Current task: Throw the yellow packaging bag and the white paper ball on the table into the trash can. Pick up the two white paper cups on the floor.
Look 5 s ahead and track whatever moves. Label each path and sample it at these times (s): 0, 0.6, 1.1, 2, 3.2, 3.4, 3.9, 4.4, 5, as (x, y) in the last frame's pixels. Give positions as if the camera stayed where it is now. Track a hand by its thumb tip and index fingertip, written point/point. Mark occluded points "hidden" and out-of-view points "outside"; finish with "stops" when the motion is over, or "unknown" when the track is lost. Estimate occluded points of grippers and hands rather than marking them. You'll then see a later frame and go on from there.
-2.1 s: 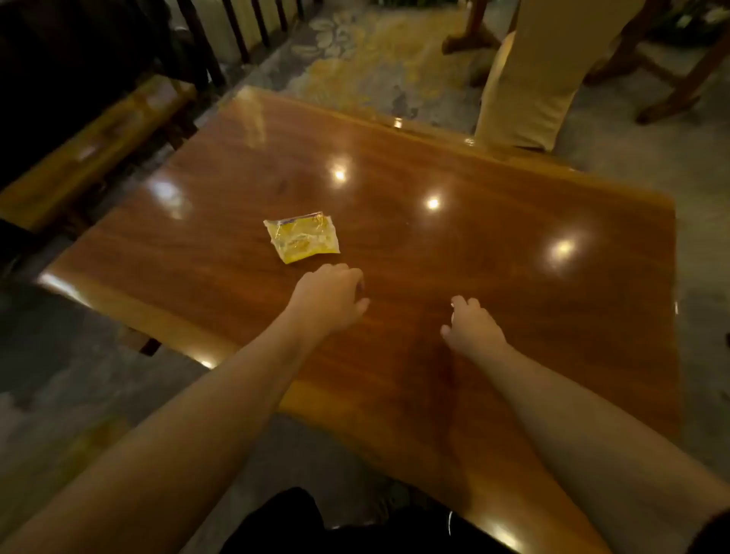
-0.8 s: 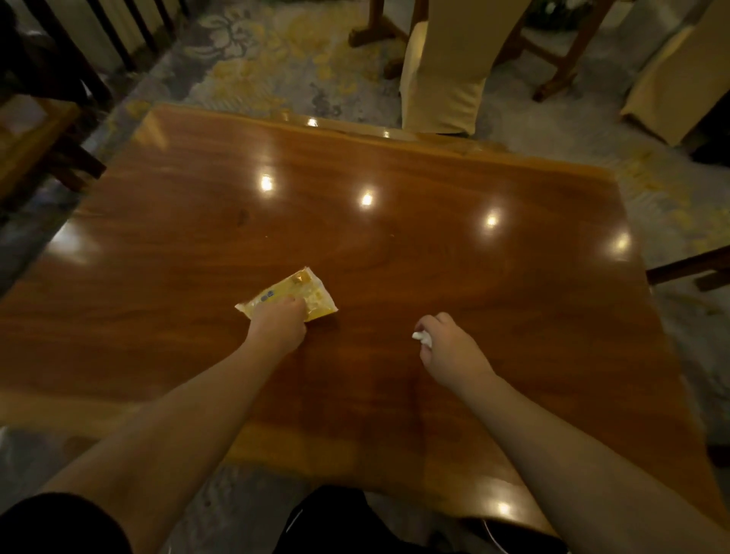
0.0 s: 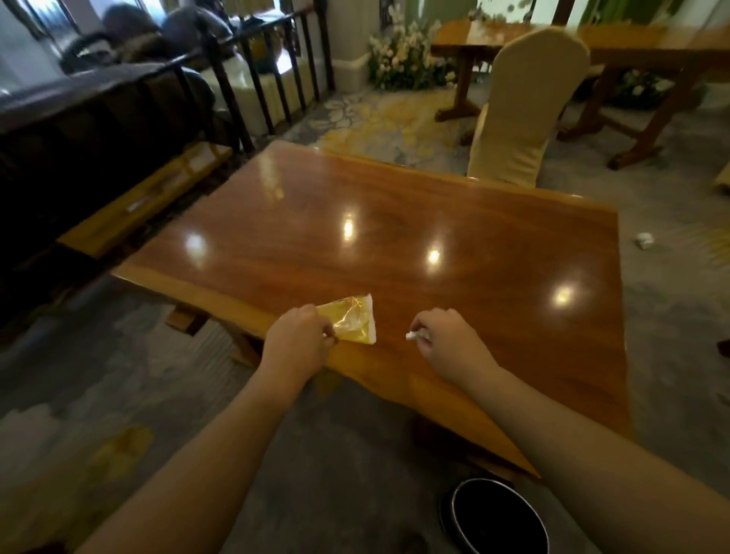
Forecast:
yellow packaging bag: (346, 319) outside outside (513, 530) hidden hidden hidden hidden hidden
white paper ball: (415, 335) outside outside (535, 543) hidden hidden hidden hidden hidden
left hand: (333, 336)/(332, 338) outside outside (498, 536)/(501, 532) outside outside outside/(723, 398) (640, 364)/(626, 363) (568, 383)/(558, 371)
right hand: (415, 335)/(409, 329) outside outside (540, 549)/(537, 540) outside outside outside (713, 370)/(714, 374) (621, 394)/(610, 385)

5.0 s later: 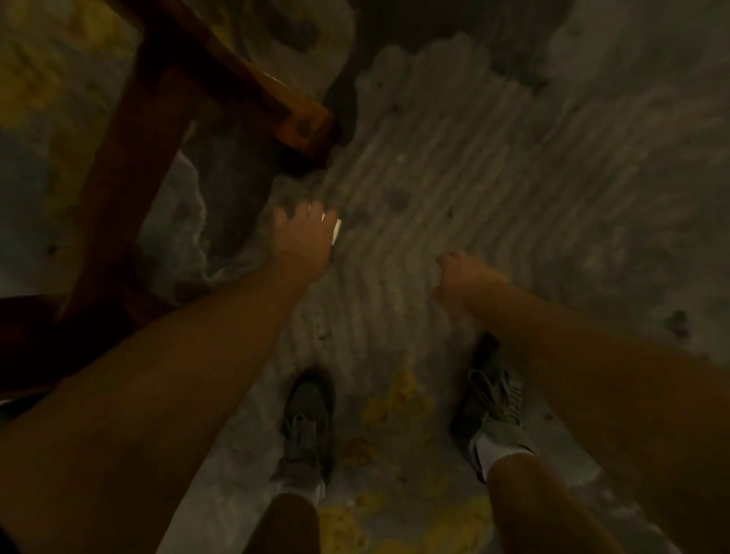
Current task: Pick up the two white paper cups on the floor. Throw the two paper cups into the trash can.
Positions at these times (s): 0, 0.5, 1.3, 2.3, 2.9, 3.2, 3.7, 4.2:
white paper cup with red print: (334, 232) (332, 233) hidden hidden outside outside hidden hidden

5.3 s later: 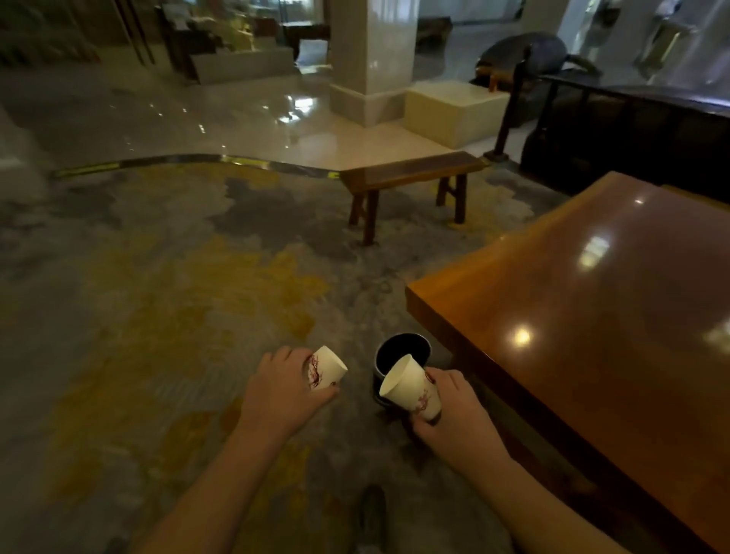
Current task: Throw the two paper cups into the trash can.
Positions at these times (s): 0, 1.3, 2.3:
white paper cup with red print: (324, 369) (361, 294) hidden
white paper cup with red print: (412, 388) (381, 316) hidden
left hand: (342, 388)/(313, 358) (359, 298)/(358, 292) (389, 306)/(390, 303)
right hand: (411, 414)/(423, 368) (368, 319)/(390, 321) (395, 320)/(397, 323)

